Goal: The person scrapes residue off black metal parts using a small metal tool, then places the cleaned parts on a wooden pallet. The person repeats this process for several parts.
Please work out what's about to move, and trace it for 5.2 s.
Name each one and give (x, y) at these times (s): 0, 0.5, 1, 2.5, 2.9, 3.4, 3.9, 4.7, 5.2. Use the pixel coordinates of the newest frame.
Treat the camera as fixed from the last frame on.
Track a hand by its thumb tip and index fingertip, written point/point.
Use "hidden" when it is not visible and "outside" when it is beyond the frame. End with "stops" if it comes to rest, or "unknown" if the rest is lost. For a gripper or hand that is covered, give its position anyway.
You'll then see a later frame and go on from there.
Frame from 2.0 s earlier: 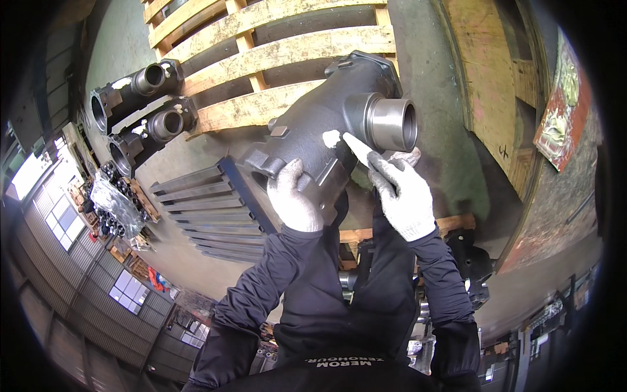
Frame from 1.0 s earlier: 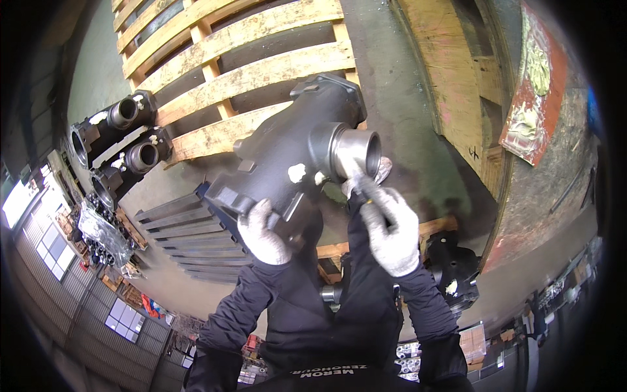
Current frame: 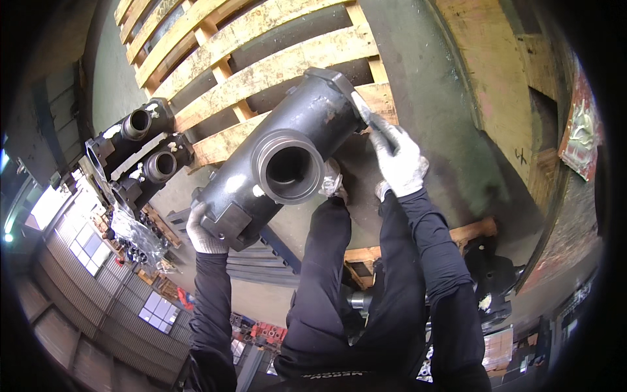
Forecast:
black cast metal housing with putty spots: (279, 157) (277, 156) (281, 156) (282, 145) (284, 151) (285, 159) (286, 162) (283, 158) (279, 158)
small metal scraper: (368, 115) (336, 108) (338, 110) (555, 172) (556, 170) (379, 135) (351, 131) (346, 115) (338, 119)
left hand: (203, 207)/(205, 191) (201, 201)/(207, 188) (207, 200)/(213, 194) (205, 189)/(212, 186) (206, 192)/(215, 189) (211, 201)/(218, 199) (212, 206)/(219, 203) (207, 204)/(214, 199) (202, 202)/(205, 194)
right hand: (375, 135)/(374, 118) (344, 126)/(344, 113) (344, 128)/(343, 115) (546, 193)/(555, 173) (560, 188)/(552, 164) (385, 158)/(382, 137) (355, 152)/(354, 133) (351, 133)/(350, 117) (344, 139)/(343, 124)

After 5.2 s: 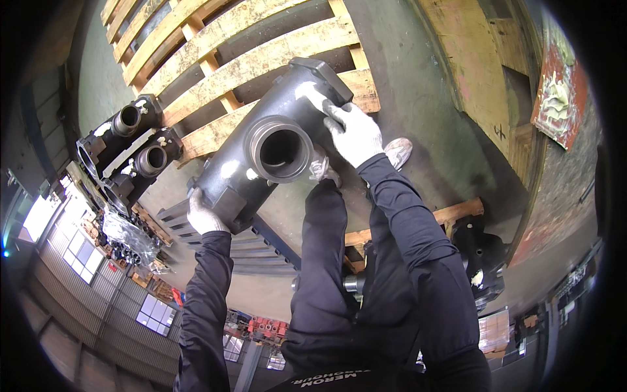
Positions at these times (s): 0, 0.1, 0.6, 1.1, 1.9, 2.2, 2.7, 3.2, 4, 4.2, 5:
black cast metal housing with putty spots: (267, 144) (268, 142) (269, 138) (250, 150) (251, 155) (267, 159) (294, 161) (299, 150) (270, 138) (270, 137) (281, 153)
small metal scraper: (323, 104) (330, 117) (369, 120) (319, 125) (310, 131) (345, 166) (412, 174) (416, 187) (411, 117) (377, 44) (361, 40)
left hand: (195, 190)/(197, 182) (195, 189)/(198, 181) (194, 184)/(197, 175) (220, 181)/(219, 179) (207, 168)/(219, 166) (220, 192)/(235, 186) (246, 200)/(265, 185) (258, 187)/(260, 176) (273, 193)/(266, 175) (280, 192)/(271, 173) (296, 218)/(284, 200)
right hand: (329, 122)/(328, 108) (339, 136)/(337, 120) (363, 134)/(371, 119) (299, 142)/(327, 130) (299, 155)/(319, 139) (329, 183)/(351, 176) (385, 189)/(403, 186) (395, 199)/(411, 200) (391, 131)/(402, 126) (354, 63)/(368, 62) (318, 60)/(337, 71)

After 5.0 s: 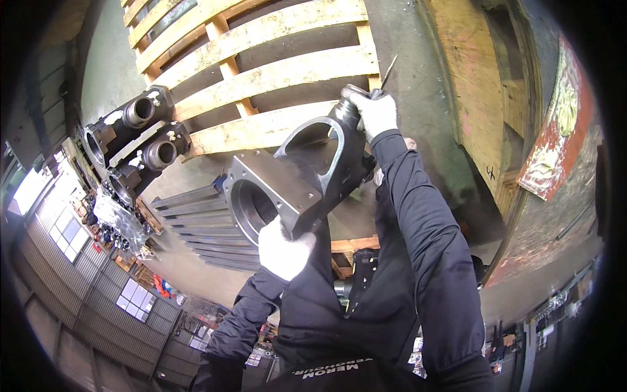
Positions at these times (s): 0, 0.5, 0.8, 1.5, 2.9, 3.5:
black cast metal housing with putty spots: (302, 174) (285, 178) (289, 174) (298, 184) (320, 171) (321, 159)
small metal scraper: (385, 78) (430, 161) (419, 207) (408, 219) (421, 121) (546, 199)
left hand: (310, 233)/(301, 216) (266, 247)/(263, 230) (262, 253)/(262, 229) (262, 260)/(258, 251) (357, 232)/(348, 207) (339, 212)/(333, 191)
right hand: (343, 91)/(359, 103) (388, 152)/(396, 157) (392, 200)/(400, 193) (375, 222)/(390, 217) (411, 122)/(420, 120) (539, 213)/(552, 210)

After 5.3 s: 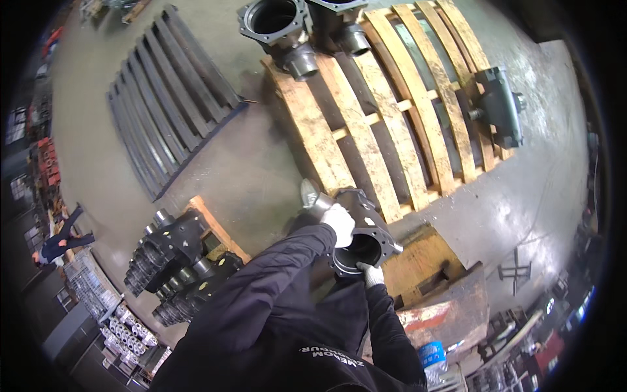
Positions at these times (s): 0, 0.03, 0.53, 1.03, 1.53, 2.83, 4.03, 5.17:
black cast metal housing with putty spots: (355, 227) (356, 228) (375, 216) (376, 214) (375, 214) (357, 187) (418, 57) outside
left hand: (347, 235)/(341, 229) (346, 235)/(340, 229) (358, 239)/(341, 235) (363, 241)/(348, 236) (363, 242)/(349, 237) (338, 223)/(331, 236) (417, 74)/(408, 94) outside/(388, 15)
right hand: (357, 264)/(362, 256) (357, 264)/(363, 257) (399, 244)/(405, 235) (407, 246)/(410, 237) (408, 249)/(411, 244) (361, 186)/(373, 174) (438, 45)/(439, 42) outside

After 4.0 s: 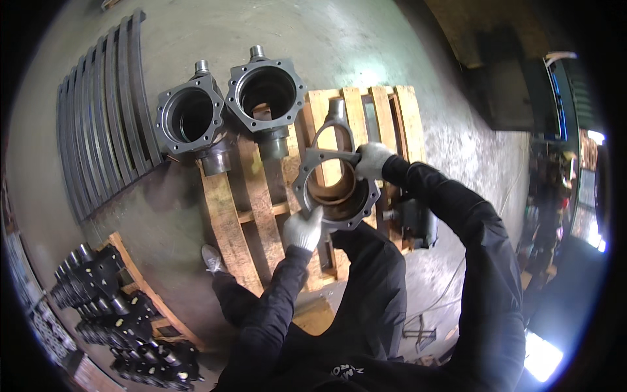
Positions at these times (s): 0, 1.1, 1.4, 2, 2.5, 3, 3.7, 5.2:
black cast metal housing with putty spots: (335, 176) (337, 88) (338, 90) (336, 91) (327, 95) stops
left hand: (321, 206)/(308, 220) (334, 103)/(323, 118) (338, 104)/(332, 120) (337, 104)/(327, 125) (435, 156)/(446, 117) (529, 174)/(547, 153) (532, 182)/(546, 164) (419, 179)/(407, 170)
right hand: (358, 176)/(363, 167) (355, 76)/(354, 73) (356, 78)/(355, 74) (354, 75)/(353, 47) (375, 289)/(384, 287) (379, 287)/(383, 285) (373, 310)/(374, 310) (418, 245)/(407, 247)

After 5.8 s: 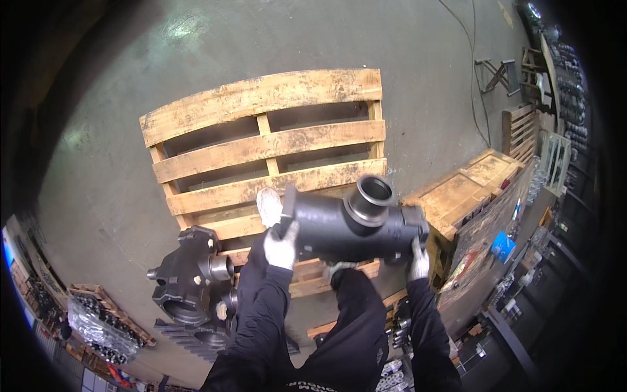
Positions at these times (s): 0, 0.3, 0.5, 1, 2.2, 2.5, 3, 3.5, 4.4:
small metal scraper: hidden hidden hidden hidden hidden hidden (455, 284) (452, 285) (435, 289)
black cast metal housing: (353, 227) (344, 242) (334, 242) (340, 243) (318, 194) (355, 196) (347, 190) (345, 187) (332, 176)
left hand: (294, 222)/(288, 217) (315, 240)/(304, 231) (318, 248)/(308, 238) (351, 262)/(340, 254) (322, 228)/(303, 219) (339, 219)/(315, 208) (341, 177)/(322, 162) (347, 167)/(335, 150) (325, 157)/(311, 130)
right hand: (416, 239)/(412, 236) (391, 256)/(385, 255) (374, 248)/(369, 246) (372, 241)/(364, 236) (369, 173)/(368, 175) (393, 229)/(398, 221) (447, 292)/(454, 288) (447, 292)/(452, 291) (432, 292)/(436, 289)

